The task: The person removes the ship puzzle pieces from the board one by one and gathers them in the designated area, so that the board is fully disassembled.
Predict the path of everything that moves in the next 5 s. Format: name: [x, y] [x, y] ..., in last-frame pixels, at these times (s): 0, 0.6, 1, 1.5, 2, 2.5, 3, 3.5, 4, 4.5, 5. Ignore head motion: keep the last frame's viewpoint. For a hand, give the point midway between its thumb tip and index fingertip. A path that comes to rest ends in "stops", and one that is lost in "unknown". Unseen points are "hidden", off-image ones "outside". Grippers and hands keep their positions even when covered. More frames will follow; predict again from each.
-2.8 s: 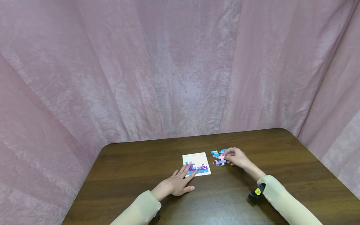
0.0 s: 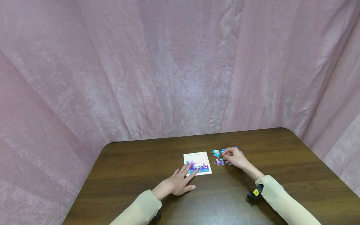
right hand: [221, 156] [217, 157] [214, 159] [208, 162] [202, 166] [202, 166] [202, 166] [195, 164] [191, 163] [190, 161] [190, 159]

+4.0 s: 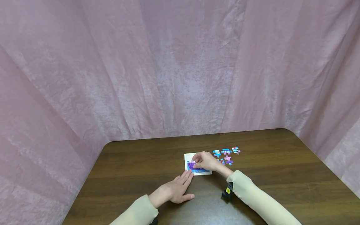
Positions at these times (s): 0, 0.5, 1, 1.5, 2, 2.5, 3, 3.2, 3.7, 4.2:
purple and white puzzle piece: [191, 163] [191, 163] [191, 162] [194, 161] [199, 160] [202, 161] [207, 160] [208, 160] [214, 160] [217, 162]
right hand: [191, 163] [191, 161] [191, 158] [195, 158] [200, 157] [203, 157] [207, 156] [209, 156] [214, 157] [217, 159]

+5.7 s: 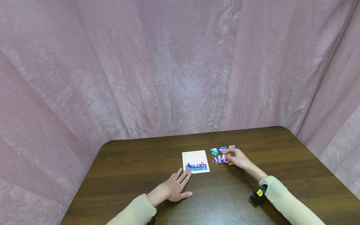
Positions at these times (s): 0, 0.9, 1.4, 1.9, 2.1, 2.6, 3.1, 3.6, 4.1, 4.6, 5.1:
purple and white puzzle piece: [222, 159] [228, 157] [231, 156] [235, 155] [237, 156] stops
right hand: [221, 155] [228, 154] [231, 152] [234, 152] [236, 152] [237, 152] [234, 152] [223, 155] [215, 159] [204, 164] [202, 167]

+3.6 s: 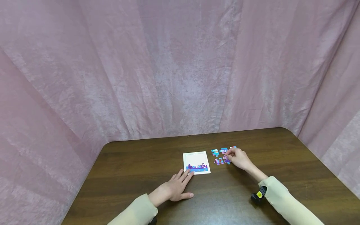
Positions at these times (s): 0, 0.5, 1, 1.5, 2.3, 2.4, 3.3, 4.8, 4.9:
puzzle piece with lifebuoy: [204, 167] [204, 167] [204, 167] [204, 167] [205, 166] [207, 166] [219, 168] [224, 170] [224, 170]
right hand: [224, 156] [215, 160] [205, 165] [203, 168] [205, 162] [206, 162] [217, 164] [222, 171] [221, 170]

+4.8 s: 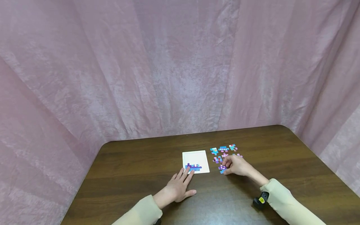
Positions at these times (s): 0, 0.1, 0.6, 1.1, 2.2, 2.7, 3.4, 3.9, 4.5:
blue and purple hull puzzle piece: [196, 167] [196, 167] [196, 167] [196, 167] [196, 168] [195, 167] [205, 163] [212, 163] [219, 162]
right hand: [221, 170] [220, 169] [213, 167] [206, 166] [198, 168] [197, 164] [205, 159] [212, 159] [218, 158]

